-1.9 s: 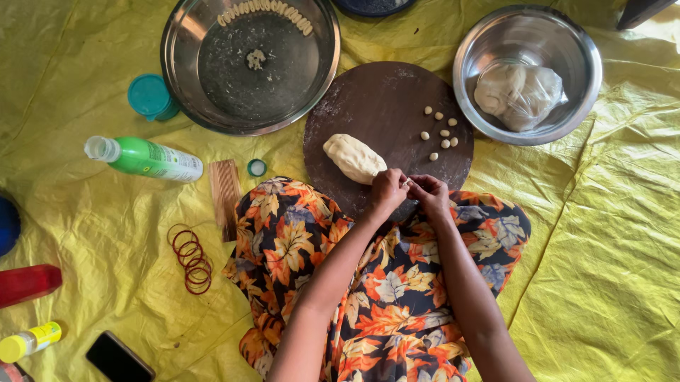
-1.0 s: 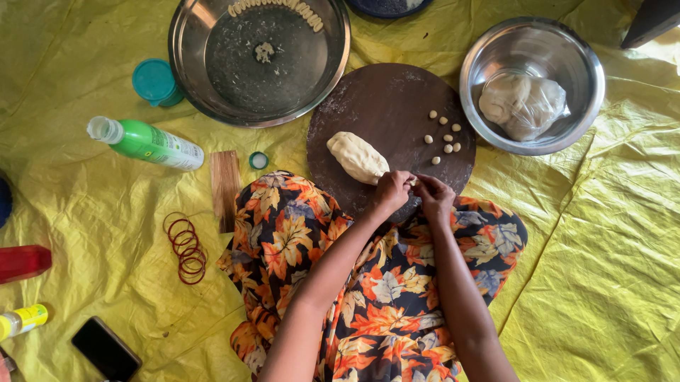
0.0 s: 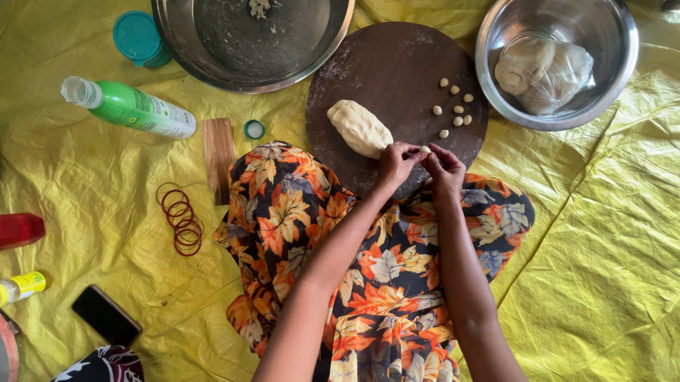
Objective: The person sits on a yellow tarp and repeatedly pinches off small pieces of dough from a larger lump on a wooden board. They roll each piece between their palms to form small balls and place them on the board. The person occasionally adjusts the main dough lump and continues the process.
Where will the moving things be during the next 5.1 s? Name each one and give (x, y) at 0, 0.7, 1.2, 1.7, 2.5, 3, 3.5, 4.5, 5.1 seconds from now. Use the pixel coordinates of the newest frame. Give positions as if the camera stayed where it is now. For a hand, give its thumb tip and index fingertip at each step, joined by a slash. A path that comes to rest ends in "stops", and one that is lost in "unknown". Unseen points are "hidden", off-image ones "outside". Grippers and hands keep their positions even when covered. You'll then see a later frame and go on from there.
small dough ball: (425, 151) (420, 145) (417, 161) (421, 166) (420, 163) (434, 151) (419, 161) (456, 150) (466, 131)
left hand: (426, 154)/(419, 148) (421, 145)/(421, 140) (415, 159)/(413, 158) (416, 164)/(412, 159) (413, 159)/(411, 157) (405, 135)/(405, 135) (418, 155)/(411, 155) (395, 128)/(394, 127) (393, 144)/(390, 126)
right hand: (431, 154)/(431, 146) (422, 162)/(422, 152) (415, 170)/(416, 156) (425, 163)/(422, 157) (424, 158)/(420, 168) (433, 154)/(433, 146) (416, 163)/(418, 153) (454, 149)/(460, 138) (416, 158)/(418, 138)

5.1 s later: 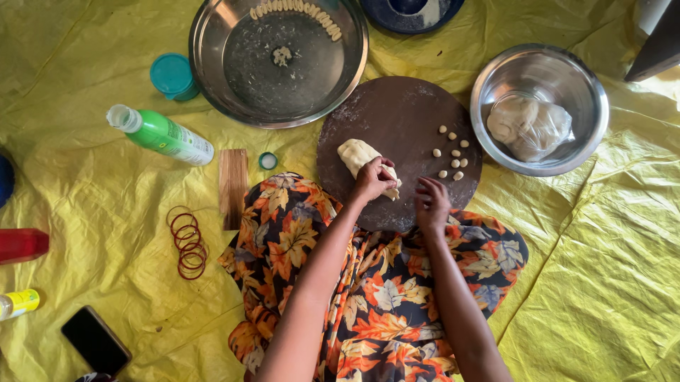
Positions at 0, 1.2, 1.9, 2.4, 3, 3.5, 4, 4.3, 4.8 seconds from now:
small dough ball: hidden (396, 205) (395, 206) hidden hidden hidden hidden hidden (381, 203)
left hand: (395, 182)/(393, 166) (396, 182)/(393, 164) (385, 180)/(404, 176) (358, 182)/(395, 166) (352, 174)/(386, 156) (352, 174)/(387, 160) (349, 176)/(390, 168) (347, 191)/(385, 158) (347, 173)/(395, 166)
right hand: (416, 196)/(418, 178) (394, 208)/(398, 205) (384, 205)/(386, 202) (365, 169)/(402, 163) (334, 241)/(338, 185) (349, 234)/(355, 180) (361, 201)/(367, 157) (326, 228)/(326, 176) (408, 182)/(409, 167)

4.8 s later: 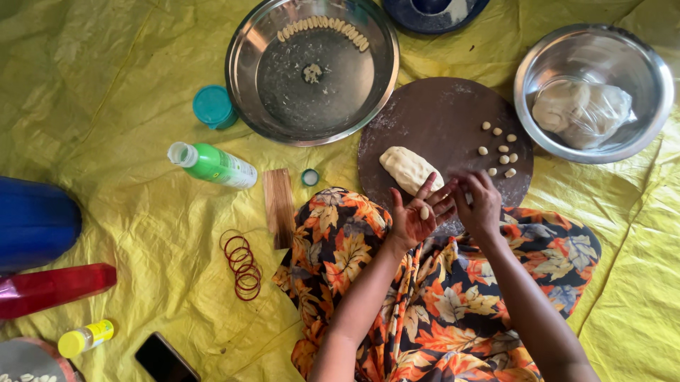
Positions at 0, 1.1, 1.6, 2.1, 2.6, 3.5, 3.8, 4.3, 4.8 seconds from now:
small dough ball: (424, 212) (435, 212) (437, 208) (426, 198) (416, 189) hidden hidden hidden hidden
left hand: (385, 186)/(434, 173) (433, 208)/(436, 207) (432, 210)/(434, 208) (413, 194)/(415, 193) (407, 186)/(415, 179) (375, 171)/(405, 154) (403, 178)/(428, 174) (381, 174)/(414, 158) (377, 174)/(409, 162)
right hand: (450, 188)/(449, 173) (436, 215)/(432, 204) (436, 215)/(436, 208) (452, 191)/(449, 185) (438, 187)/(441, 172) (400, 200)/(399, 172) (388, 183)/(400, 159) (368, 241)/(385, 195) (398, 199)/(406, 166)

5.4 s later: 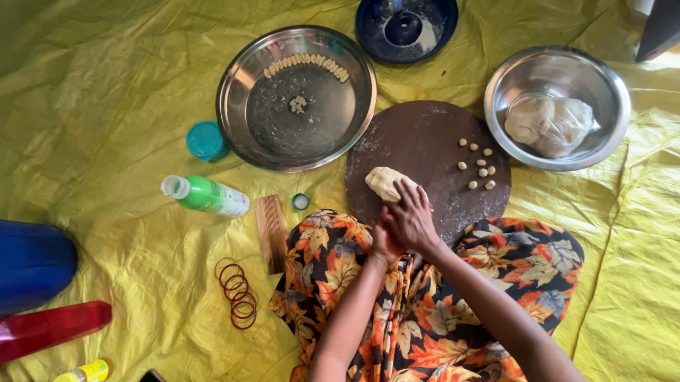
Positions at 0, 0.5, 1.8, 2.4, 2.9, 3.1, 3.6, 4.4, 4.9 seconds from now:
small dough ball: hidden hidden (427, 209) (467, 175) stops
small dough piece: hidden hidden hidden hidden hidden hidden (426, 210) (396, 224) hidden
left hand: (378, 201)/(410, 193) (364, 209)/(402, 182) (398, 206)/(410, 197) (403, 205)/(408, 197) (413, 211)/(410, 193) (419, 218)/(413, 193) (406, 232)/(413, 191) (382, 203)/(404, 194) (387, 210)/(420, 190)
right hand: (384, 214)/(385, 198) (357, 225)/(361, 195) (433, 213)/(427, 209) (446, 203)/(445, 194) (451, 192)/(451, 189) (426, 211)/(432, 199) (426, 215)/(428, 211) (392, 232)/(402, 214) (377, 238)/(395, 193)

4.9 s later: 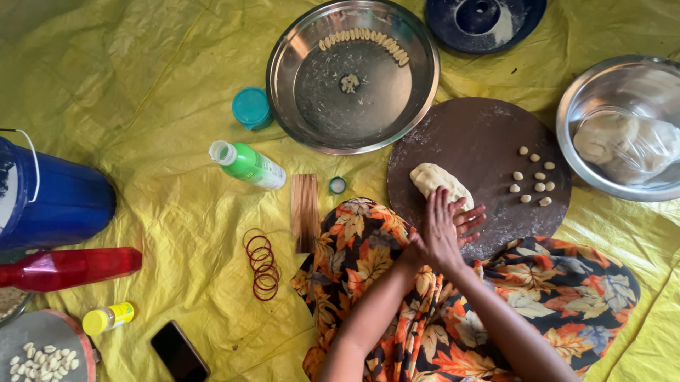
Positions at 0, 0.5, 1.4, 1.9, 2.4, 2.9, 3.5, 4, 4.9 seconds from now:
small dough piece: hidden hidden hidden (450, 217) (464, 211) (462, 216) (460, 219) (468, 227) (470, 234)
left hand: (425, 208)/(462, 192) (405, 195)/(451, 186) (423, 199)/(450, 191) (429, 200)/(462, 192) (458, 212)/(462, 206) (461, 215)/(466, 213) (454, 218)/(455, 215) (464, 225)/(464, 227) (469, 230)/(463, 235)
right hand: (410, 236)/(435, 192) (404, 265)/(423, 213) (426, 205)/(445, 171) (454, 223)/(454, 208) (469, 217)/(469, 205) (469, 221)/(468, 213) (472, 226)/(475, 218) (470, 229)/(471, 223) (471, 239)/(477, 240)

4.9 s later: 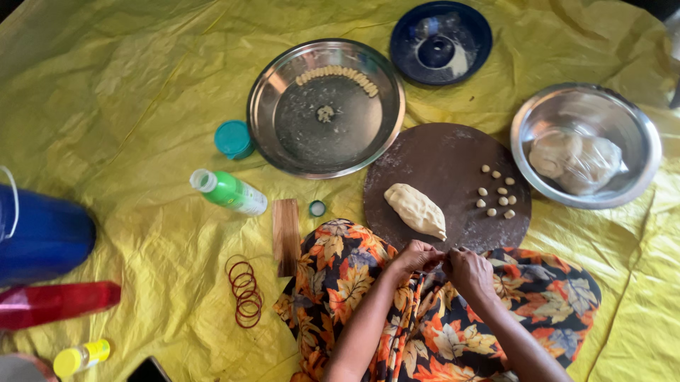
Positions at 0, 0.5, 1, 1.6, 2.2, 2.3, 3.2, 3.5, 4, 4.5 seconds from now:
small dough piece: (445, 256) (403, 222) (417, 233) hidden hidden hidden (420, 243) (421, 239) (427, 242) (436, 245)
left hand: (444, 251)/(439, 258) (398, 222)/(404, 221) (421, 234)/(423, 227) (363, 224)/(413, 219) (390, 220)/(416, 212) (378, 217)/(406, 205) (384, 219)/(421, 208) (386, 218)/(419, 206) (422, 231)/(432, 240) (433, 247)/(434, 243)
right hand: (446, 260)/(452, 260) (453, 209)/(458, 200) (435, 216)/(433, 208) (380, 246)/(422, 213) (404, 217)/(419, 193) (397, 242)/(407, 214) (452, 217)/(449, 209) (425, 245)/(421, 235) (431, 243)/(425, 234) (437, 252)/(440, 248)

